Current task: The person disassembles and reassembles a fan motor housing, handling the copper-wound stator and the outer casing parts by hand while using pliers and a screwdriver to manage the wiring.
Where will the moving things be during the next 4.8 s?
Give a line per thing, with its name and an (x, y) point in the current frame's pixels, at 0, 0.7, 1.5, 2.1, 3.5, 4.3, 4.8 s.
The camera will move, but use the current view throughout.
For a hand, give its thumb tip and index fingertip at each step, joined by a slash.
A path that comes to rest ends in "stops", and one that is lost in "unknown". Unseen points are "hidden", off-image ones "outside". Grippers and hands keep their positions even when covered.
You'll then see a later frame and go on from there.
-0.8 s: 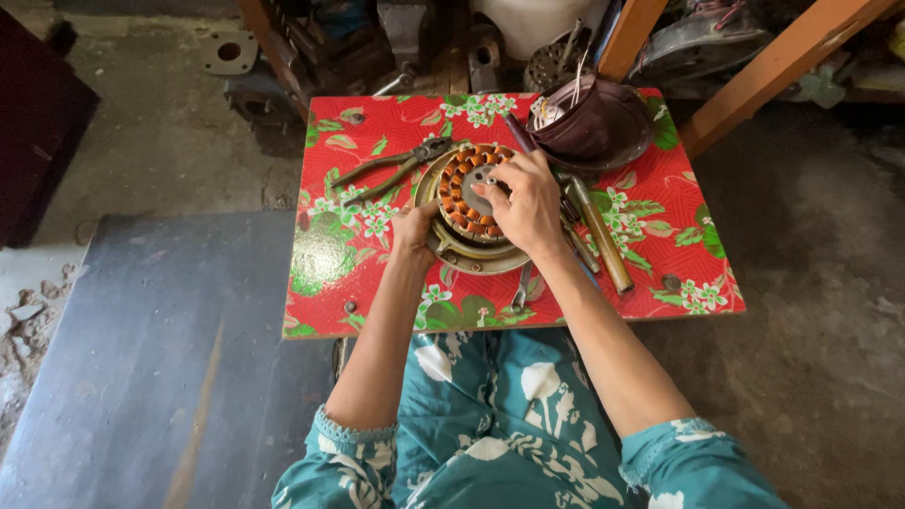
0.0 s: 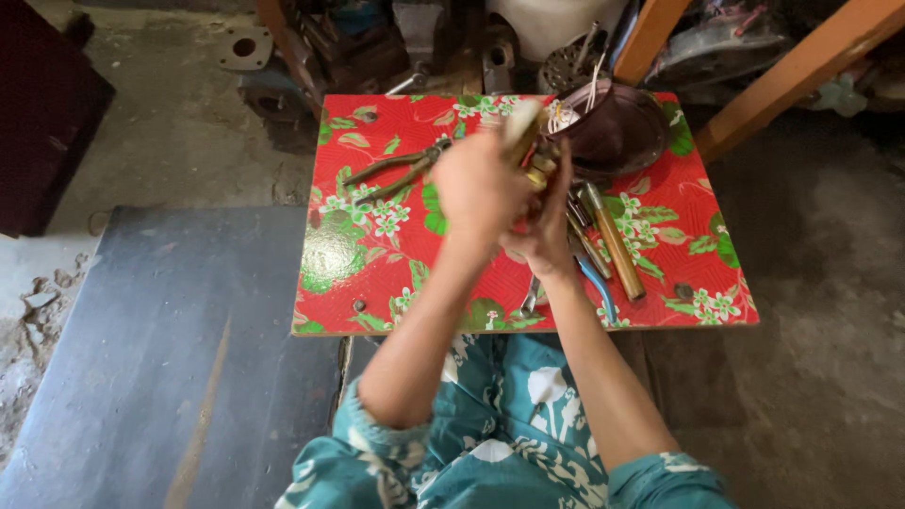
white fan motor housing with copper stator and wires: (529, 163) (503, 195) (522, 195) (549, 206) (543, 206) (541, 206) (530, 208)
left hand: (526, 163)/(503, 132) (554, 164)/(537, 139) (606, 186)/(592, 159) (520, 200)/(471, 147) (526, 167)/(512, 148) (516, 153)/(522, 145) (533, 150)/(540, 132)
right hand: (500, 240)/(563, 143) (557, 203)/(544, 182) (575, 219)/(547, 197) (574, 196)/(524, 179) (577, 200)/(534, 177) (566, 207)/(533, 177) (569, 208)/(532, 186)

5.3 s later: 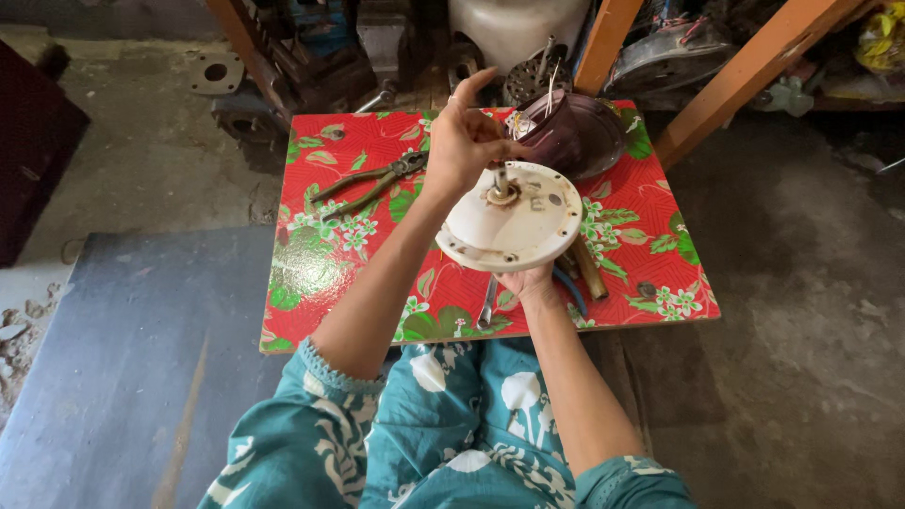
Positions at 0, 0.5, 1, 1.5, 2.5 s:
left hand: (510, 150)/(489, 84) (503, 163)/(489, 164) (501, 156)/(487, 158) (503, 182)/(498, 171) (514, 169)/(507, 175)

